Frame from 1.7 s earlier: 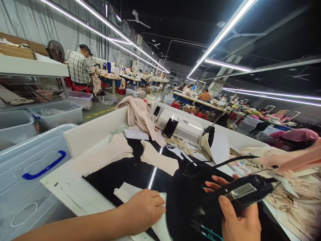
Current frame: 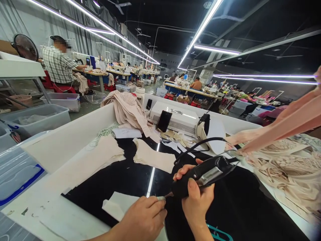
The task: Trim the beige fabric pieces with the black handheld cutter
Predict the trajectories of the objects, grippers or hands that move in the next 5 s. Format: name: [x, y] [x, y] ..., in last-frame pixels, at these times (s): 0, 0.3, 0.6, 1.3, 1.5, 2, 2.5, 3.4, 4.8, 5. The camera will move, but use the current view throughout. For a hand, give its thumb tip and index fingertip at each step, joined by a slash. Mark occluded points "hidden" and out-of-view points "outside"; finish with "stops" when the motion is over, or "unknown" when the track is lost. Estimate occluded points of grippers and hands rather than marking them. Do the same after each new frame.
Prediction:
black handheld electric cutter: [203, 176] [204, 176] [205, 175] [206, 176] [206, 176] [203, 175] [218, 180] [233, 213] [226, 208] [221, 205]
pale beige fabric piece: [131, 209] [131, 209] [130, 209] [130, 208] [130, 208] [131, 208] [137, 207] [134, 198] stops
left hand: [164, 216]/[166, 213] [165, 216]/[165, 212] [165, 217]/[164, 212] [164, 215]/[163, 213] [164, 215]/[163, 213] [165, 214]/[163, 212] [156, 201]/[158, 198] [169, 220]/[164, 226] [170, 223]/[165, 229] [171, 223]/[164, 229]
right hand: [189, 173]/[197, 163] [189, 174]/[197, 163] [191, 173]/[199, 162] [189, 173]/[198, 163] [189, 173]/[197, 163] [185, 173]/[194, 163] [198, 178]/[208, 167] [217, 219]/[223, 198] [214, 213]/[222, 197] [209, 210]/[219, 195]

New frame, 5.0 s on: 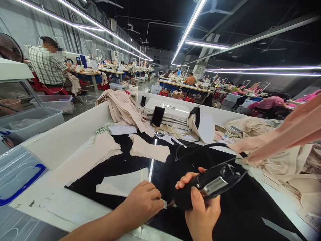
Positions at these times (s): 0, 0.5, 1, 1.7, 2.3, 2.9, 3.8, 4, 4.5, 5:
black handheld electric cutter: [208, 185] [211, 188] [212, 191] [210, 190] [198, 184] [206, 188] [208, 194] [208, 194] [209, 181] [195, 165]
pale beige fabric piece: [130, 186] [132, 186] [133, 187] [133, 187] [133, 189] [132, 188] [133, 187] [132, 187] [145, 189] [140, 204]
left hand: [164, 201]/[159, 207] [153, 201]/[153, 206] [152, 204]/[151, 209] [152, 205]/[149, 211] [152, 207]/[151, 213] [152, 204]/[149, 213] [150, 204]/[148, 211] [150, 204]/[148, 212] [140, 192]/[144, 196] [139, 195]/[148, 192]
right hand: [192, 183]/[200, 172] [193, 186]/[201, 174] [195, 187]/[204, 176] [194, 186]/[203, 174] [183, 180]/[193, 169] [189, 182]/[198, 172] [190, 188]/[198, 176] [192, 190]/[200, 178] [193, 177]/[200, 168] [183, 165]/[186, 161]

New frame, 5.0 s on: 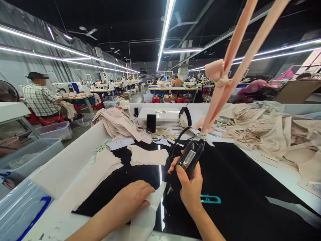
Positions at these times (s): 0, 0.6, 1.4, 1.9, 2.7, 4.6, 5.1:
black handheld electric cutter: [187, 161] [181, 160] [181, 163] [181, 168] [180, 173] hidden [176, 161]
pale beige fabric piece: [148, 213] [145, 210] [146, 216] [147, 220] [145, 224] [144, 219] [144, 218]
left hand: [146, 204]/[154, 199] [157, 210]/[165, 191] [158, 212]/[166, 194] [157, 213]/[171, 191] [157, 217]/[169, 189] [148, 197]/[153, 197] [146, 197]/[153, 197]
right hand: [176, 163]/[179, 159] [170, 163]/[175, 157] [170, 167]/[175, 158] [169, 173]/[171, 169] [169, 178]/[171, 171] unknown

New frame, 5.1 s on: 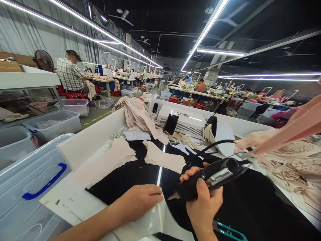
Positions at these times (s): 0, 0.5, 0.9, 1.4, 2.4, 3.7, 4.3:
black handheld electric cutter: [212, 178] [201, 173] [203, 177] [207, 180] [209, 186] [240, 214] [223, 203]
pale beige fabric piece: [152, 221] [156, 218] [156, 219] [157, 218] [158, 217] [152, 212] [153, 213]
left hand: [157, 200]/[164, 202] [158, 198]/[165, 202] [155, 199]/[163, 203] [155, 200]/[162, 203] [157, 215]/[165, 218] [163, 226]/[172, 232] [161, 225]/[171, 230]
right hand: [197, 174]/[205, 167] [187, 171]/[194, 163] [189, 173]/[195, 165] [193, 178]/[199, 169] [193, 185]/[198, 177] [217, 210]/[224, 195] [204, 199]/[212, 187]

